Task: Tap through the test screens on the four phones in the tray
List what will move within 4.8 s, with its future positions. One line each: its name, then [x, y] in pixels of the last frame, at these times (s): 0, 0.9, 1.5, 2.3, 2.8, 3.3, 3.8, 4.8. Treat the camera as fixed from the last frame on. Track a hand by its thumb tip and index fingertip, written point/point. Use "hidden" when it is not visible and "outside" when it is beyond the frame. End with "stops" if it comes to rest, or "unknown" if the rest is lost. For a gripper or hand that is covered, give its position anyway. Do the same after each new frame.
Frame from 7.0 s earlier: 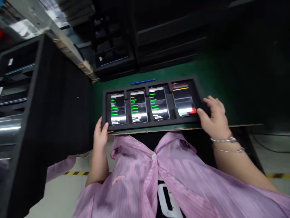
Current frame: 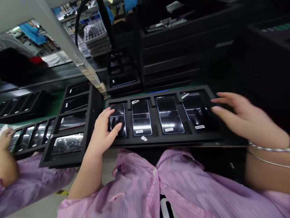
left hand: [118, 125]/[112, 111] [150, 118]/[149, 110] [152, 123]/[149, 114] [141, 144]/[136, 126] [143, 137]/[138, 125] [135, 118]/[128, 98] [141, 128]/[134, 112] [119, 127]/[111, 117]

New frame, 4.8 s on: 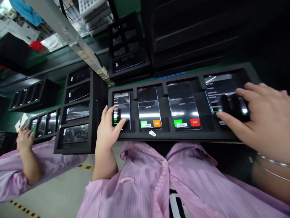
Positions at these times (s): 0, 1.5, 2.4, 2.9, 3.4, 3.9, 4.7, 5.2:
blue stylus pen: [172, 75] [172, 75] [175, 74] [189, 101] [232, 185] hidden outside [233, 132]
blue pen cap: [162, 77] [162, 77] [166, 73] [173, 105] [189, 177] [189, 177] [112, 116] [114, 120]
left hand: [123, 119]/[114, 107] [114, 116]/[104, 105] [114, 117]/[105, 109] [121, 121]/[109, 110] [200, 189]/[183, 167] [197, 187]/[178, 170] [117, 117]/[119, 117] [117, 121]/[119, 120]
right hand: [220, 115]/[232, 89] [220, 55]/[211, 57] [183, 79]/[177, 77] unknown

